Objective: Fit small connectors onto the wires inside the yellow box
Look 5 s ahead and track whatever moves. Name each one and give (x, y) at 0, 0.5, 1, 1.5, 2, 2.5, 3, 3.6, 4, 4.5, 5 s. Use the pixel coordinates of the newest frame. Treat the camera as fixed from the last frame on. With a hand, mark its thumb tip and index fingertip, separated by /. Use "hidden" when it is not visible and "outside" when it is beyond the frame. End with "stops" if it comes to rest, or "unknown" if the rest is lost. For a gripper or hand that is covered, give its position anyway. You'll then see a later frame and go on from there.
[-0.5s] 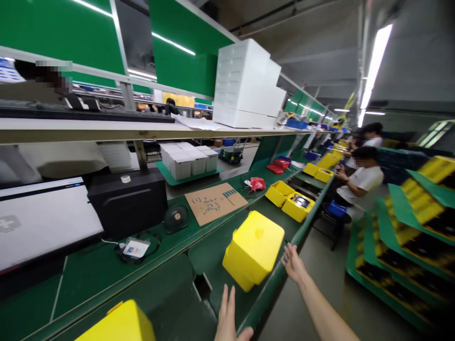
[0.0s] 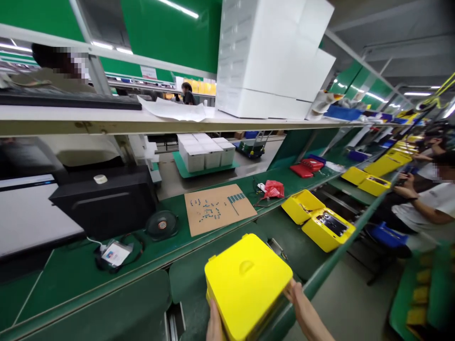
yellow box with hinged lid: (247, 287) (235, 275) (232, 272) (225, 269) (228, 271) (233, 282) stops
small teal connector board: hidden hidden hidden hidden (222, 216) (221, 275) (196, 300) (224, 300) (231, 299) stops
left hand: (236, 327)/(210, 297) (200, 246)/(206, 243) (196, 255)/(198, 252) (195, 259)/(197, 260) (203, 247)/(204, 248) (217, 276)/(219, 274) (197, 304)/(197, 302) (226, 305)/(224, 297) (233, 304)/(231, 296) stops
right hand: (295, 280)/(280, 267) (255, 222)/(247, 218) (229, 210)/(227, 221) (216, 217)/(216, 216) (222, 219)/(219, 215) (232, 276)/(226, 259) (239, 284)/(236, 285) (235, 301)/(234, 304) (237, 300)/(239, 304) stops

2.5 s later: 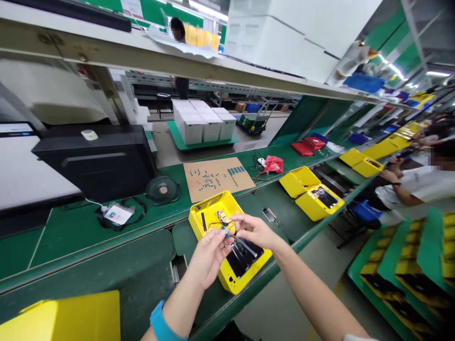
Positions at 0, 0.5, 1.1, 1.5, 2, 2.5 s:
small teal connector board: (227, 231) (200, 252) (226, 253) (233, 252) stops
left hand: (225, 232)/(226, 231) (202, 255)/(201, 254) (228, 257)/(225, 251) (234, 256)/(233, 250) stops
right hand: (238, 232)/(232, 219) (240, 241)/(237, 242) (236, 254)/(235, 256) (238, 253)/(240, 256) stops

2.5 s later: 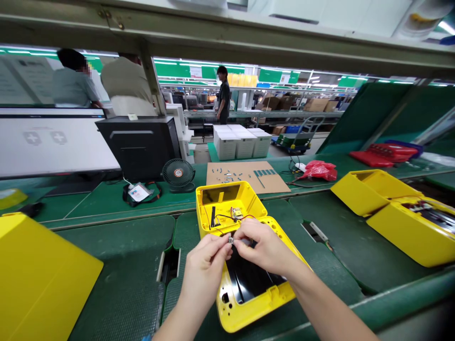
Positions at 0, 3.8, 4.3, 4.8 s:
yellow box with hinged lid: (41, 278) (251, 250) (249, 262) (256, 271)
left hand: (230, 245)/(235, 237) (218, 290)/(199, 257) (235, 291)/(220, 254) (213, 309)/(194, 261)
right hand: (237, 242)/(240, 248) (314, 241)/(285, 238) (324, 268)/(301, 263) (349, 253)/(305, 232)

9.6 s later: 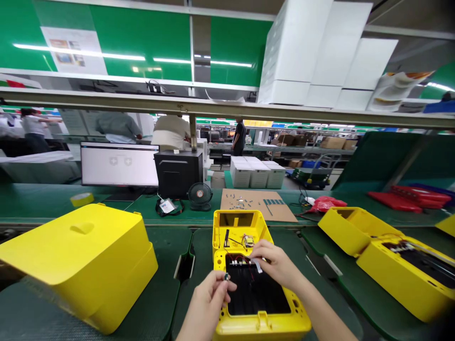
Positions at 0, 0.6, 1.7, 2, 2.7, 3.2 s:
small teal connector board: (227, 277) (228, 264) (231, 267) stops
left hand: (227, 279)/(230, 282) (230, 267)/(229, 267) (231, 272)/(229, 268) (231, 273)/(230, 269) (231, 274)/(231, 270) (232, 278)/(234, 268)
right hand: (256, 259)/(251, 260) (254, 255)/(246, 252) (237, 269)/(240, 274) (236, 270)/(237, 275) (237, 271)/(237, 275) (237, 271)/(240, 278)

